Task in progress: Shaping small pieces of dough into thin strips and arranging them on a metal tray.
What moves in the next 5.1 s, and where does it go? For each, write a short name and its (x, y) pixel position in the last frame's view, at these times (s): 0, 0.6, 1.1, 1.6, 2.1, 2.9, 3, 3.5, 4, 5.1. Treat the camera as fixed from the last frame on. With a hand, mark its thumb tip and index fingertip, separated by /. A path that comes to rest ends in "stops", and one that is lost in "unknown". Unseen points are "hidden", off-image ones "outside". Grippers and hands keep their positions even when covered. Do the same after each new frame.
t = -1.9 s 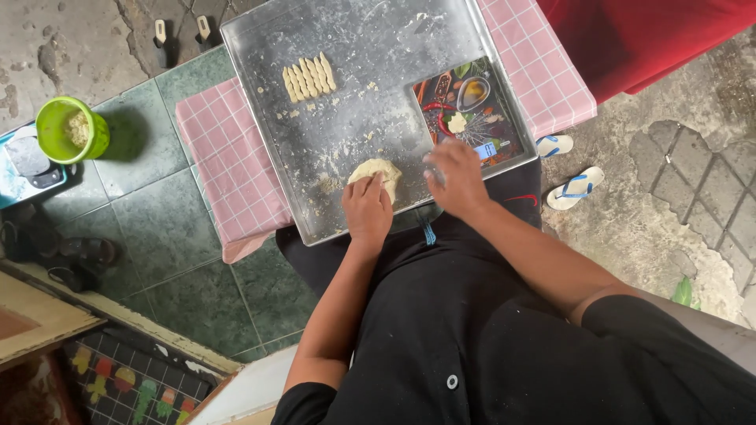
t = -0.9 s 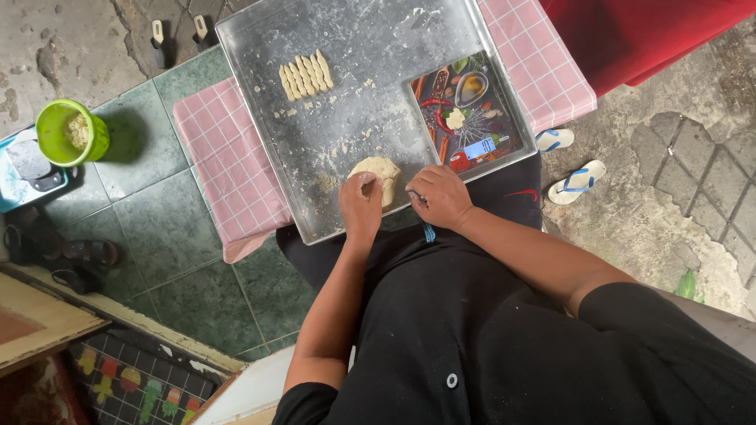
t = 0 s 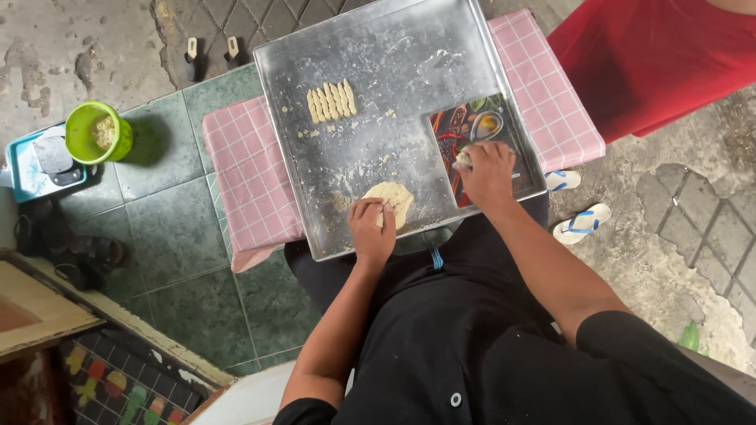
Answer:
small piece of dough: (464, 159) (415, 209) (413, 203) (416, 206) (412, 202) stops
left hand: (388, 205)/(386, 212) (409, 208)/(412, 200) (406, 203)/(406, 195) (410, 209)/(406, 201) stops
right hand: (458, 167)/(467, 152) (411, 221)/(414, 193) (412, 204)/(409, 195) (417, 203)/(411, 197) (414, 204)/(414, 188) (414, 207)/(420, 204) (415, 205)/(417, 204) stops

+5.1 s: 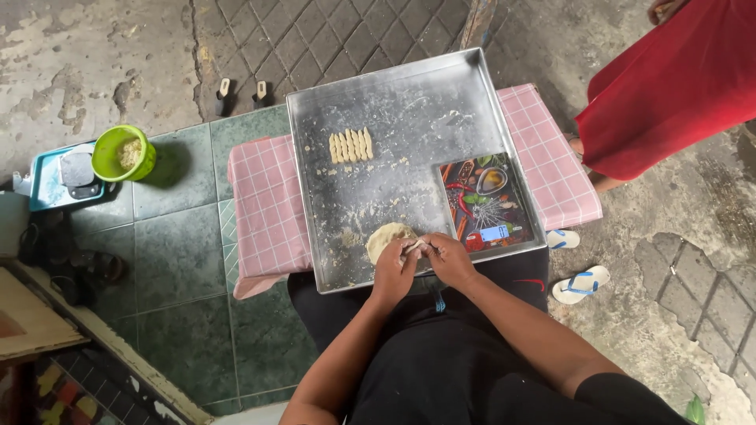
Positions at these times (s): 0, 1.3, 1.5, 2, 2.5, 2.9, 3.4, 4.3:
right hand: (420, 245)/(420, 244) (419, 243)/(419, 240) (421, 244)/(422, 245) (420, 244)/(422, 247) (421, 246)/(422, 243) (420, 245)/(423, 238) (418, 245)/(421, 234) (409, 223)/(410, 218)

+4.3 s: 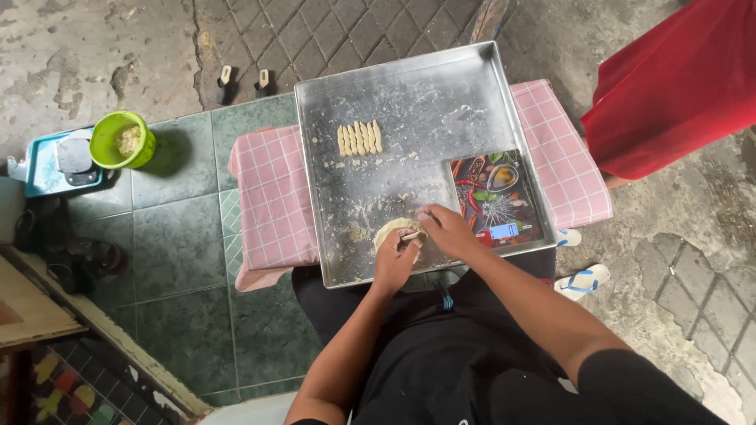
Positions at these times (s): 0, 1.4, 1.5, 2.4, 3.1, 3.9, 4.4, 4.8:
right hand: (419, 218)/(419, 213) (425, 239)/(426, 230) (425, 238)/(429, 236) (426, 238)/(424, 230) (428, 236)/(427, 238) (426, 240)/(423, 238) (429, 234)/(427, 235) (425, 240)/(427, 233)

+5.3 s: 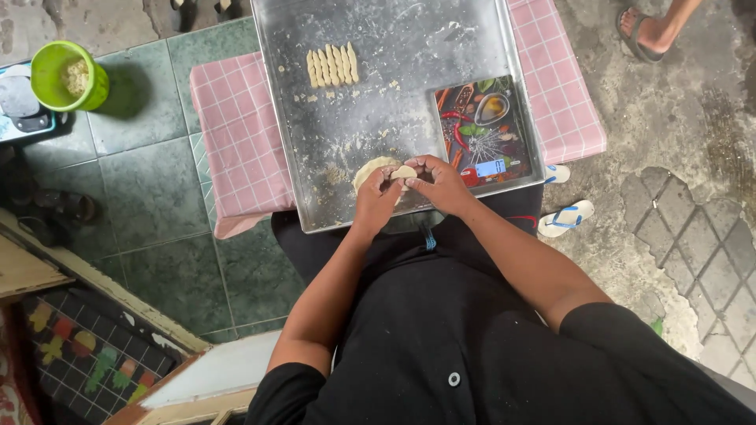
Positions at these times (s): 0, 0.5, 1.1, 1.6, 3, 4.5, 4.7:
left hand: (400, 180)/(396, 169) (396, 177)/(397, 164) (397, 177)/(397, 171) (399, 180)/(397, 174) (398, 178)/(396, 173) (402, 178)/(403, 186) (400, 177)/(402, 189)

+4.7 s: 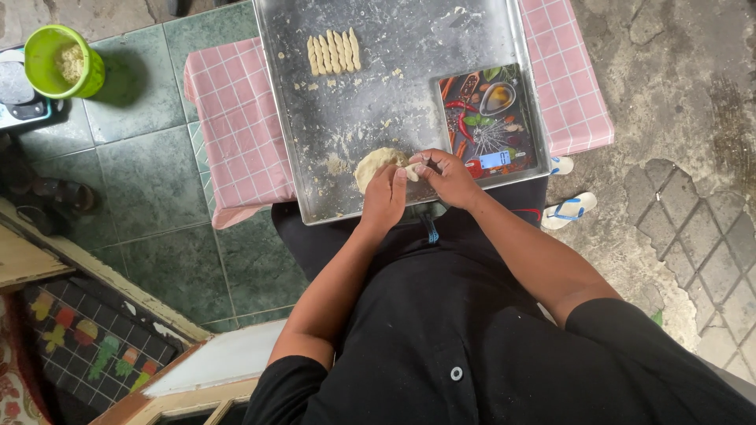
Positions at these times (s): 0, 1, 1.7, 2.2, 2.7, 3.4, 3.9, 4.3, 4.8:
left hand: (401, 169)/(404, 181) (402, 169)/(405, 181) (406, 175)/(403, 175) (405, 171)/(402, 179) (405, 170)/(404, 177) (404, 170)/(400, 171) (402, 169)/(402, 167) (405, 171)/(399, 157) (395, 165)/(397, 159)

